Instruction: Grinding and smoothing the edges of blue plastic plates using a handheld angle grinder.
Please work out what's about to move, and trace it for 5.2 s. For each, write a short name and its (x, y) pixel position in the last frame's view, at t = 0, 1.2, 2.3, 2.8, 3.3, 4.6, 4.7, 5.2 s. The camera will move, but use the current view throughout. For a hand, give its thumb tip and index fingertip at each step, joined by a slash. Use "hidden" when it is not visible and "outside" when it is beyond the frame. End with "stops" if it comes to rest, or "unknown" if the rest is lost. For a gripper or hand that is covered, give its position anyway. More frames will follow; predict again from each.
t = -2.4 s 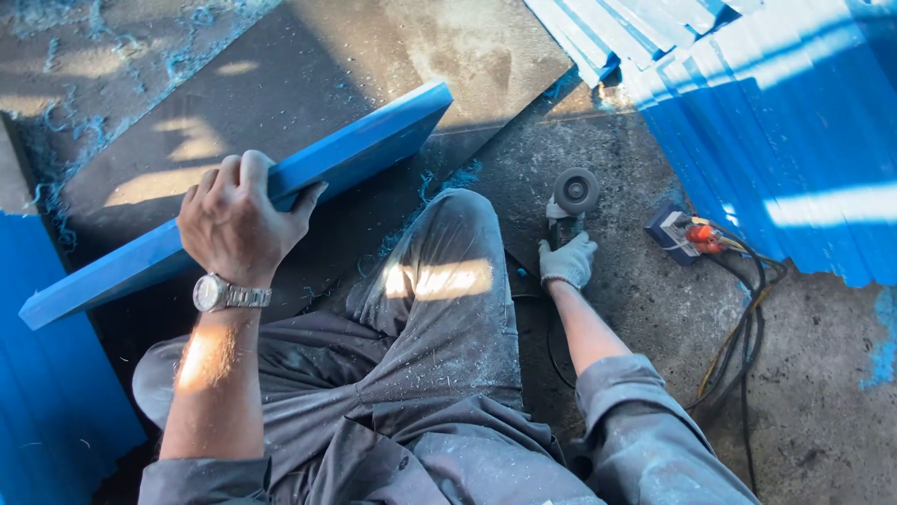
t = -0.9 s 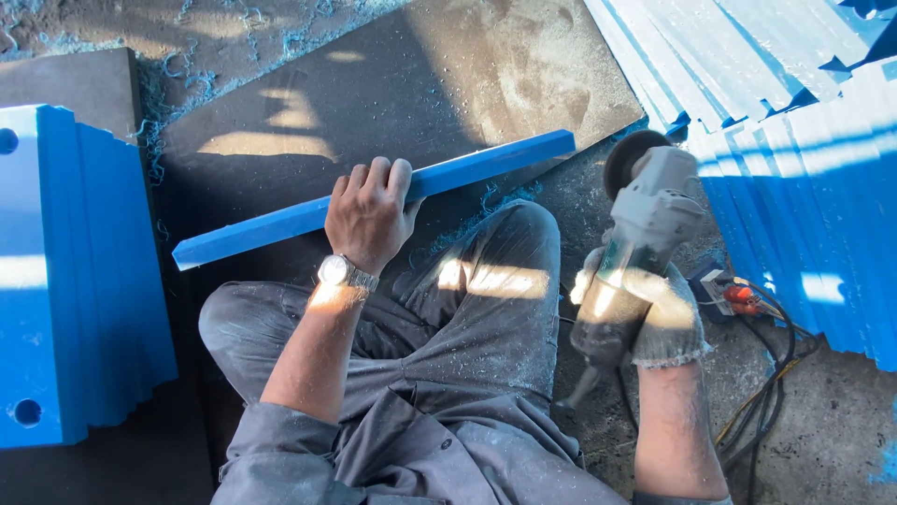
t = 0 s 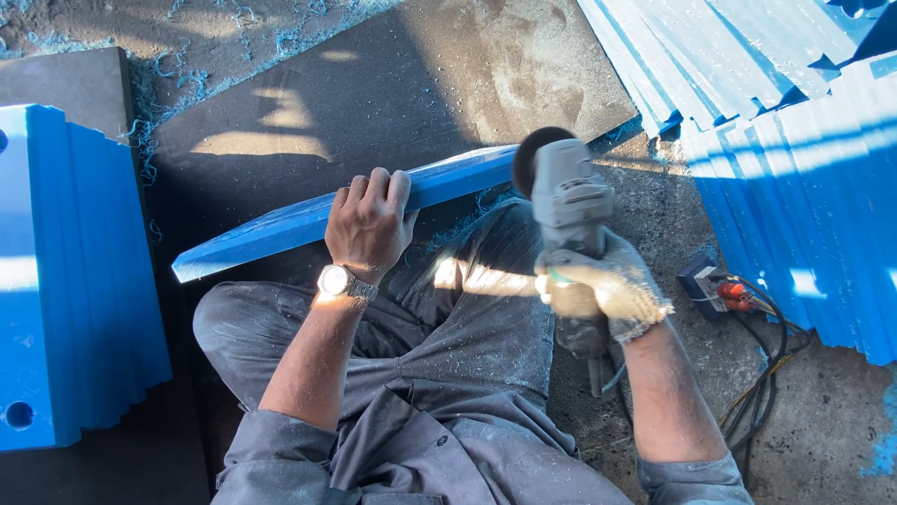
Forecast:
blue plastic plate: (385, 196) (357, 195) (364, 200) (360, 206) (355, 206) (367, 204) stops
angle grinder: (572, 238) (533, 226) (337, 286) (295, 307) (326, 297) (222, 370) (255, 363) (248, 367)
left hand: (416, 212)/(400, 180) (289, 237)/(223, 223) (259, 253)/(203, 236) (254, 251)/(203, 238) (258, 256)/(202, 242) (248, 258)/(209, 240) (254, 261)/(203, 245) (252, 264)/(207, 246)
right hand: (555, 260)/(551, 238) (522, 239)/(517, 227) (317, 321)/(330, 292) (273, 344)/(293, 307) (307, 327)/(322, 301) (189, 384)/(215, 358) (227, 374)/(248, 352) (224, 376)/(242, 348)

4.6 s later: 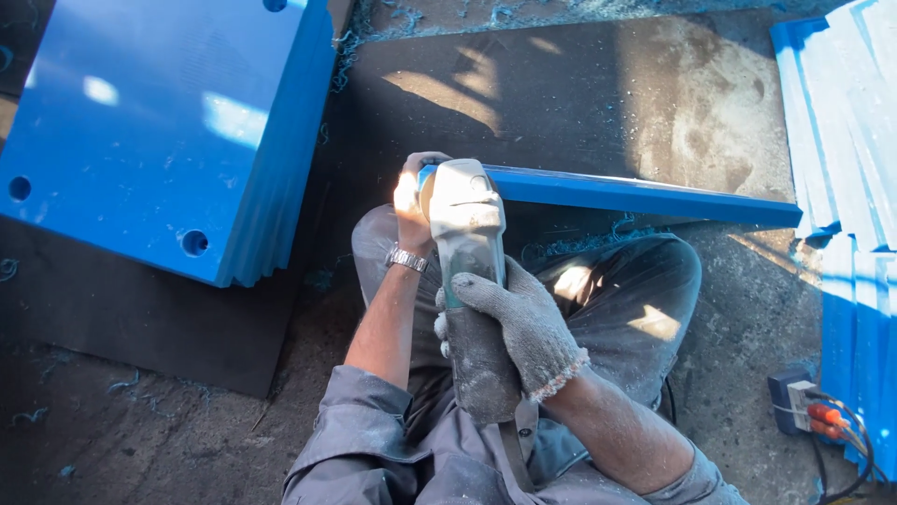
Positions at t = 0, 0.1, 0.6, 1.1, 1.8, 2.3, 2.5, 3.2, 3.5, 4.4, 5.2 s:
blue plastic plate: (605, 194) (604, 195) (606, 197) (606, 201) (601, 202) (603, 162) (593, 138) (671, 106) (629, 161) (628, 160) (614, 164)
angle grinder: (472, 281) (500, 288) (495, 288) (699, 311) (821, 361) (835, 391) (851, 418) (856, 410) (818, 354) (830, 291) (718, 263)
left hand: (469, 191)/(443, 160) (475, 196)/(443, 163) (477, 198)/(447, 165) (488, 202)/(451, 165) (504, 204)/(462, 164) (752, 196)/(782, 167) (754, 161)/(764, 128) (559, 120)/(558, 76) (524, 190)/(521, 146) (516, 185)/(506, 146) (516, 186)/(506, 147)
right hand: (460, 280)/(454, 266) (490, 287)/(481, 275) (490, 287)/(481, 269) (677, 309)/(646, 304) (815, 357)/(778, 345) (856, 400)/(803, 366) (875, 432)/(824, 386) (859, 439)/(814, 374) (812, 383)/(758, 348) (809, 300)/(798, 268) (686, 296)/(700, 270)

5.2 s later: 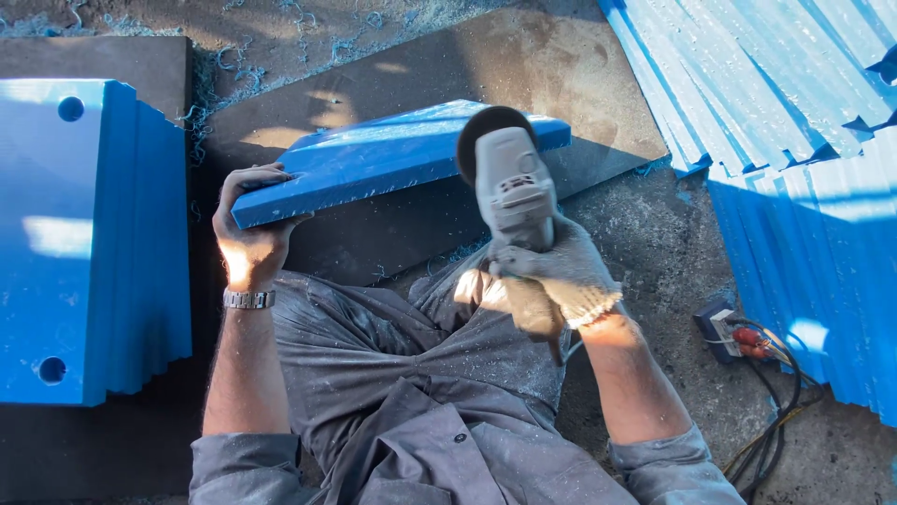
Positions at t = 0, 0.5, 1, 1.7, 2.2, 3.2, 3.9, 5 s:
blue plastic plate: (399, 157) (398, 152) (400, 151) (393, 153) (390, 152) (380, 154) (367, 164) (365, 159)
angle grinder: (519, 217) (528, 220) (579, 216) (550, 223) (498, 235) (421, 251) (328, 281) (402, 272)
left hand: (314, 209)/(276, 176) (316, 209)/(274, 173) (316, 204)/(276, 169) (320, 213)/(278, 176) (317, 212)/(271, 174) (316, 214)/(259, 177) (302, 207)/(248, 181) (311, 212)/(253, 181)
right hand: (499, 259)/(511, 229) (508, 254)/(518, 226) (560, 238)/(559, 209) (527, 252)/(529, 224) (479, 270)/(482, 248) (404, 290)/(409, 247) (312, 322)/(322, 278) (355, 310)/(368, 270)

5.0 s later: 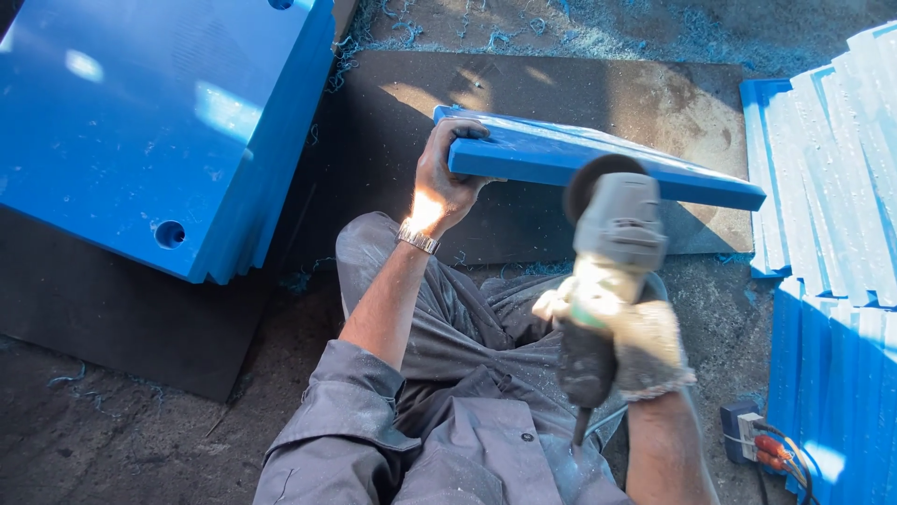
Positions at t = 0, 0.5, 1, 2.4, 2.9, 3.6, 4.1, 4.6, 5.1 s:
blue plastic plate: (594, 159) (592, 157) (604, 158) (651, 160) (606, 152) (692, 146) (594, 183) (576, 179) (566, 175)
angle grinder: (605, 278) (559, 268) (503, 286) (836, 362) (772, 369) (783, 385) (776, 345) (785, 296) (753, 284)
left hand: (506, 182)/(481, 133) (503, 181)/(480, 137) (510, 190)/(493, 146) (549, 147)/(527, 125) (716, 188)/(748, 167) (619, 108)/(628, 59) (477, 181)/(474, 146) (462, 173)/(455, 137) (460, 174)/(452, 136)
right hand: (550, 293)/(556, 260) (537, 293)/(540, 264) (494, 289)/(489, 269) (819, 335)/(772, 321) (788, 366)/(756, 347) (792, 379)/(763, 356) (773, 344)/(751, 329) (770, 295)/(762, 283) (738, 289)/(736, 271)

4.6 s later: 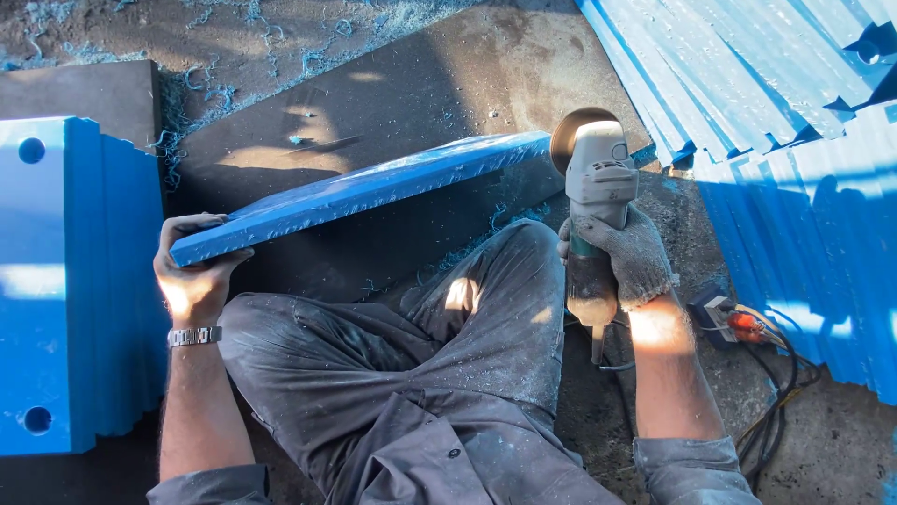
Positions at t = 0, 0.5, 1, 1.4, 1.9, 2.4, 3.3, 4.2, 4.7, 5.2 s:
blue plastic plate: (376, 192) (362, 194) (361, 191) (367, 192) (356, 195) (355, 196) (343, 202) (336, 209) (336, 214) (330, 215)
angle grinder: (594, 217) (557, 223) (535, 225) (574, 223) (472, 246) (475, 251) (327, 291) (371, 291) (249, 327) (291, 315)
left hand: (251, 249)/(214, 223) (249, 251)/(209, 224) (253, 254)/(212, 226) (253, 252)/(210, 226) (249, 254)/(207, 227) (252, 256)/(205, 229) (248, 265)/(200, 240) stops
right hand: (576, 226)/(576, 212) (539, 238)/(542, 214) (516, 242)/(520, 222) (554, 232)/(552, 215) (451, 283)/(454, 260) (456, 275)/(461, 248) (314, 321)/(320, 285) (346, 319)/(354, 293) (227, 360)/(243, 320) (267, 348)/(287, 305)

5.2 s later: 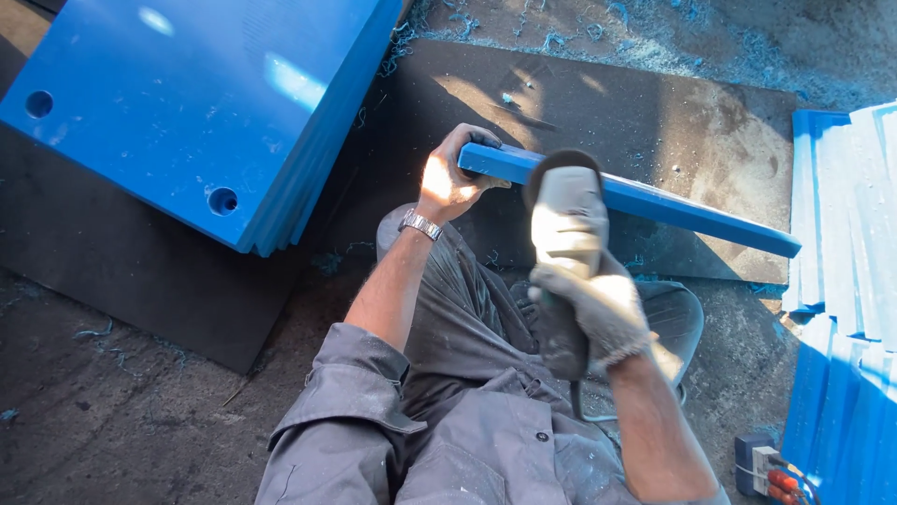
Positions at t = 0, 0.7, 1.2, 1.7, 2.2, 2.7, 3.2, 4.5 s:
blue plastic plate: (624, 198) (623, 201) (625, 202) (630, 199) (637, 208) (622, 207) (675, 213) (772, 155)
angle grinder: (566, 260) (515, 246) (570, 281) (520, 278) (783, 350) (713, 342) (844, 417) (845, 438)
left hand: (511, 186)/(492, 144) (507, 174)/(490, 142) (510, 188)/(491, 146) (511, 179)/(495, 148) (523, 200)/(506, 158) (515, 200)/(504, 158) (594, 186)/(590, 161) (670, 146)/(678, 108)
right hand: (540, 273)/(551, 247) (490, 260)/(502, 232) (558, 282)/(555, 263) (511, 264)/(503, 252) (817, 341)/(766, 322) (713, 337)/(695, 320) (876, 412)/(830, 387) (850, 430)/(829, 403)

